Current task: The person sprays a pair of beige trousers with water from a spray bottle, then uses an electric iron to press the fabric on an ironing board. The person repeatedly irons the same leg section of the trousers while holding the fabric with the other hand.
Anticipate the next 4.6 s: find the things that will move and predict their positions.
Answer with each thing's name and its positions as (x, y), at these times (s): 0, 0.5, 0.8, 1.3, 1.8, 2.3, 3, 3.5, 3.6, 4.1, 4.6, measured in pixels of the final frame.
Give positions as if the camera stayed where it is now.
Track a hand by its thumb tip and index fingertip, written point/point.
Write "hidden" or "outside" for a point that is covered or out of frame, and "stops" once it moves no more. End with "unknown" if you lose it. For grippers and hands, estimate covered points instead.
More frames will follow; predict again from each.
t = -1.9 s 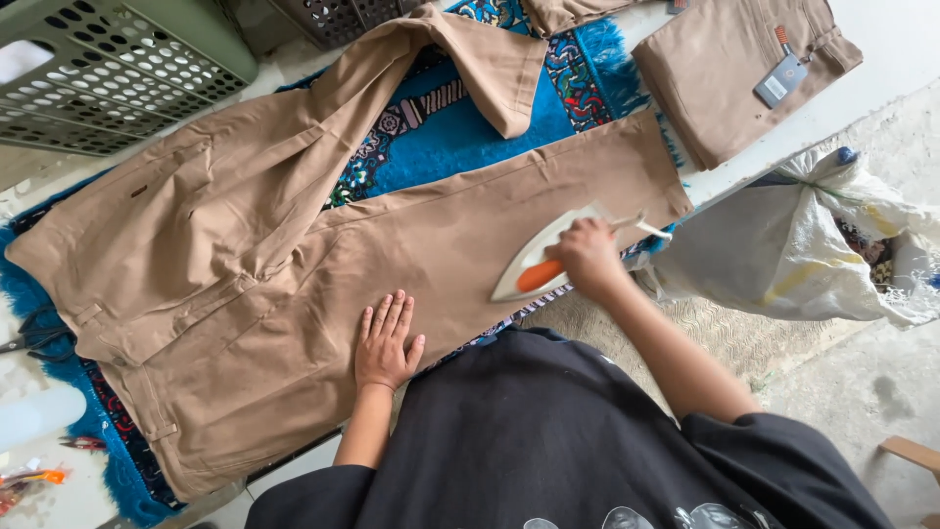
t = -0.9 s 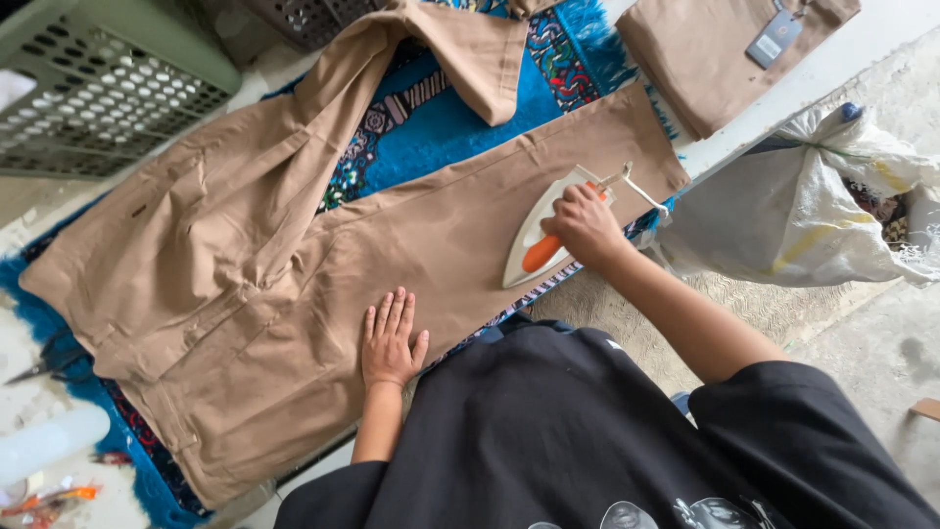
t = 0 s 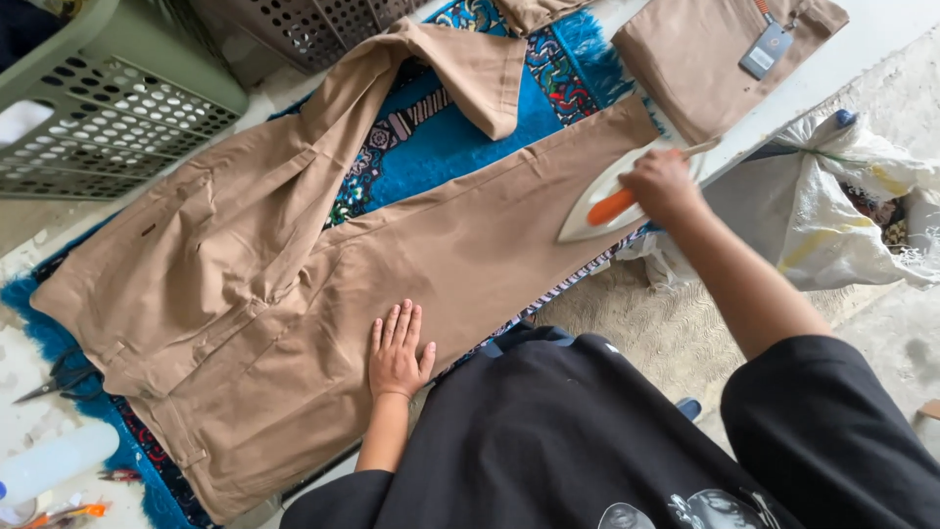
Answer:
white iron with orange handle: (621, 197) (557, 253) (633, 186) (514, 283) (609, 193) (530, 240) (513, 267) (599, 142) (592, 149) (602, 134) (613, 224)
right hand: (634, 184)/(629, 187) (560, 249)/(558, 255) (658, 179)/(648, 180) (518, 285)/(514, 285) (625, 191)/(620, 185) (530, 226)/(544, 230) (525, 266)/(520, 267) (618, 129)/(608, 130) (618, 142)/(601, 134) (631, 121)/(619, 118) (630, 219)/(617, 224)

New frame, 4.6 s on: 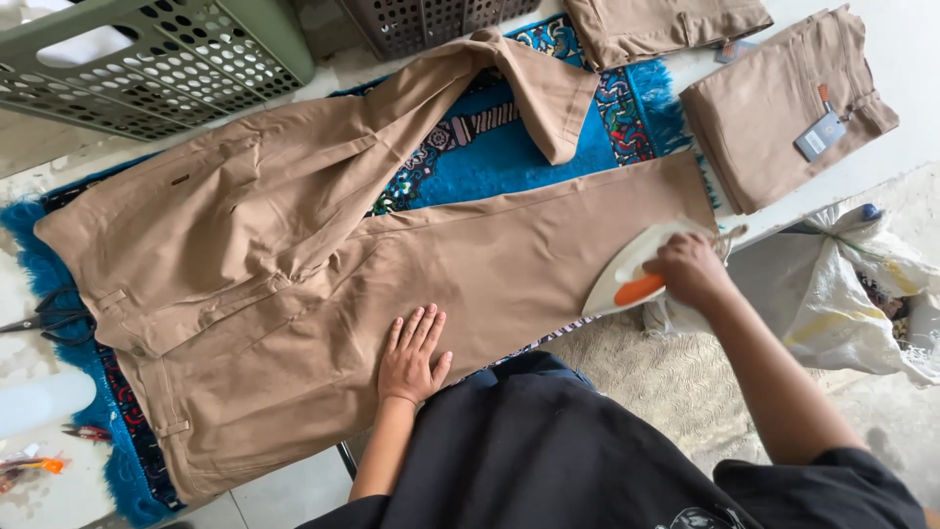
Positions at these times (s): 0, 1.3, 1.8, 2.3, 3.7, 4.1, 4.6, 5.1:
white iron with orange handle: (646, 272) (663, 177) (671, 260) (689, 208) (665, 199) (530, 241) (664, 203) (518, 238)
left hand: (450, 355)/(444, 313) (447, 354)/(442, 312) (450, 355)/(444, 312) (447, 356)/(441, 313) (458, 228)/(453, 198) (456, 229)/(447, 197) (458, 230)/(445, 197) (453, 235)/(441, 205)
right hand: (664, 271)/(650, 273) (690, 178)/(690, 163) (668, 243)/(697, 246) (699, 207)/(713, 194) (671, 202)/(671, 185) (526, 252)/(530, 227) (673, 203)/(676, 190) (517, 251)/(522, 230)

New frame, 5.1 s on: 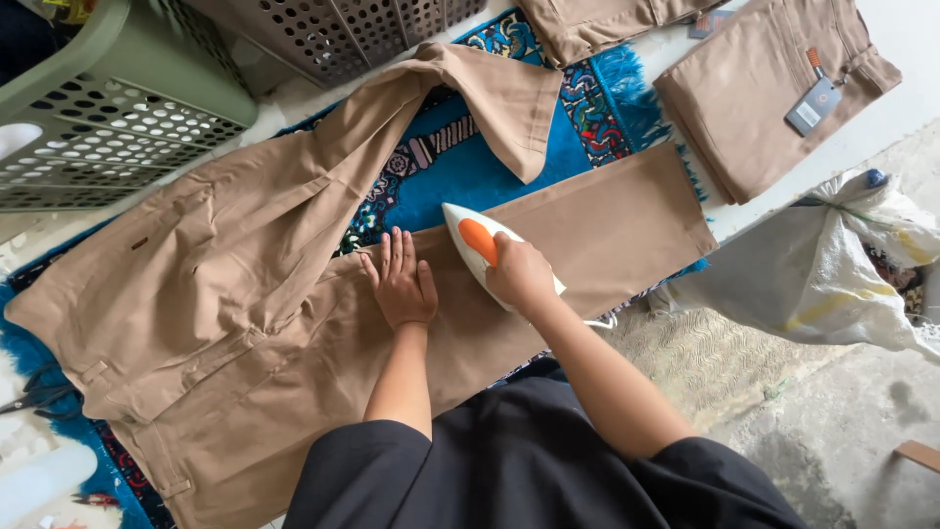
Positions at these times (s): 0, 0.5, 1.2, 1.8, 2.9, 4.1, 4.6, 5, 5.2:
white iron with orange handle: (492, 256) (630, 205) (508, 243) (501, 246) (465, 268) (476, 258) (493, 270) (521, 290) (511, 281)
left hand: (423, 262)/(407, 232) (432, 266)/(406, 231) (427, 276)/(396, 244) (428, 308)/(395, 272) (423, 306)/(391, 273) stops
right hand: (492, 270)/(495, 246) (644, 208)/(643, 191) (510, 250)/(516, 229) (509, 258)/(516, 235) (478, 281)/(476, 259) (493, 269)/(490, 252) (506, 283)/(508, 265) (529, 306)/(532, 287) (525, 295)/(525, 275)

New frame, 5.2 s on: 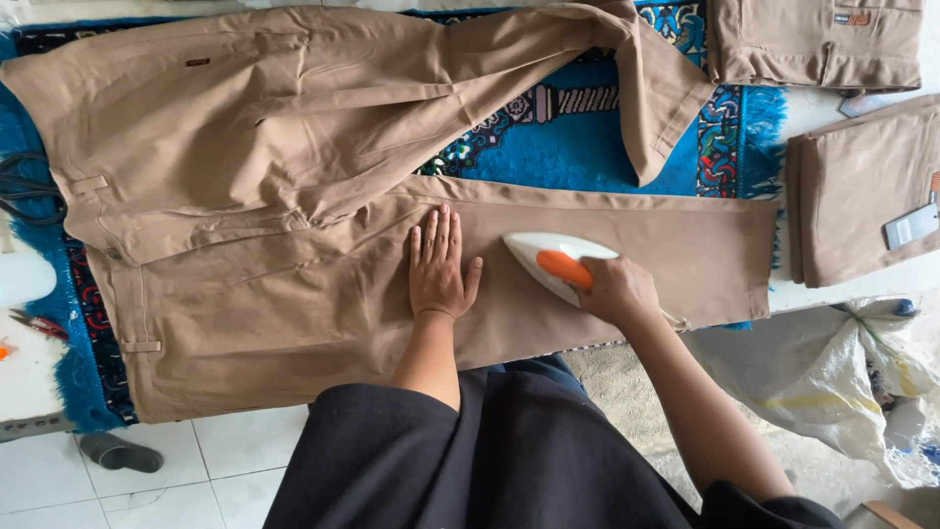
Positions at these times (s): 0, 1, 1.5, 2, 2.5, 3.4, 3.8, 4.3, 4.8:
white iron with orange handle: (567, 269) (555, 233) (542, 219) (521, 205) (519, 198) (550, 232) (557, 222) (525, 227) (639, 236)
right hand: (577, 288)/(582, 269) (561, 241)/(577, 235) (542, 228)/(561, 221) (528, 221)/(545, 201) (526, 213)/(543, 190) (556, 246)/(574, 220) (568, 241)/(586, 211) (538, 244)/(548, 219) (652, 242)/(666, 220)

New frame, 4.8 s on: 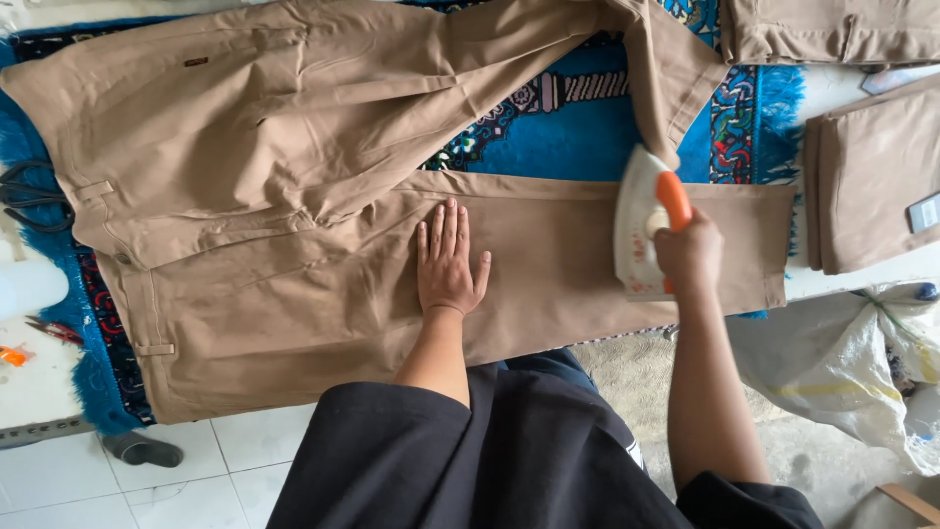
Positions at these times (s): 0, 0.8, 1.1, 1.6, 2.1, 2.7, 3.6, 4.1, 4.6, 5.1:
white iron with orange handle: (651, 226) (602, 213) (750, 222) (665, 222) (710, 231) (547, 225) (538, 241) (538, 236) (536, 241) (539, 229)
right hand: (664, 233)/(679, 209) (616, 231)/(634, 207) (772, 230)/(781, 220) (676, 227)/(690, 213) (721, 239)/(730, 228) (537, 219)/(554, 217) (530, 234)/(548, 252) (534, 229)/(551, 246) (530, 236)/(548, 253) (530, 223)/(548, 245)

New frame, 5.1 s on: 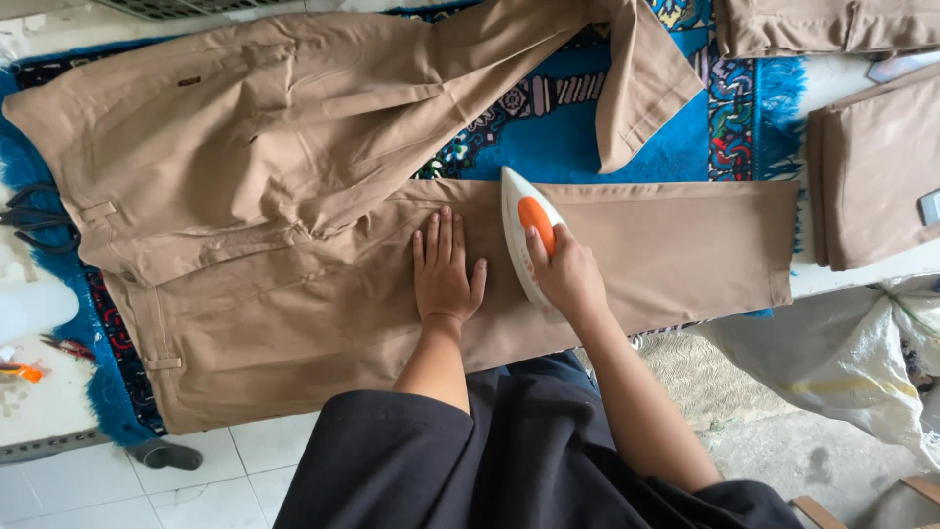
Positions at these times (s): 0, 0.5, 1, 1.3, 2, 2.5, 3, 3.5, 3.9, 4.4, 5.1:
white iron with orange handle: (535, 235) (547, 236) (562, 241) (568, 228) (575, 256) (562, 269) (565, 256) (591, 238) (610, 244) (641, 237) (685, 239)
right hand: (525, 231)/(545, 250) (543, 233)/(561, 253) (560, 237)/(574, 259) (568, 214)/(581, 236) (575, 250)/(588, 271) (560, 265)/(575, 285) (562, 253)/(579, 276) (596, 221)/(607, 249) (618, 226)/(625, 251) (653, 211)/(652, 237) (711, 211)/(700, 235)

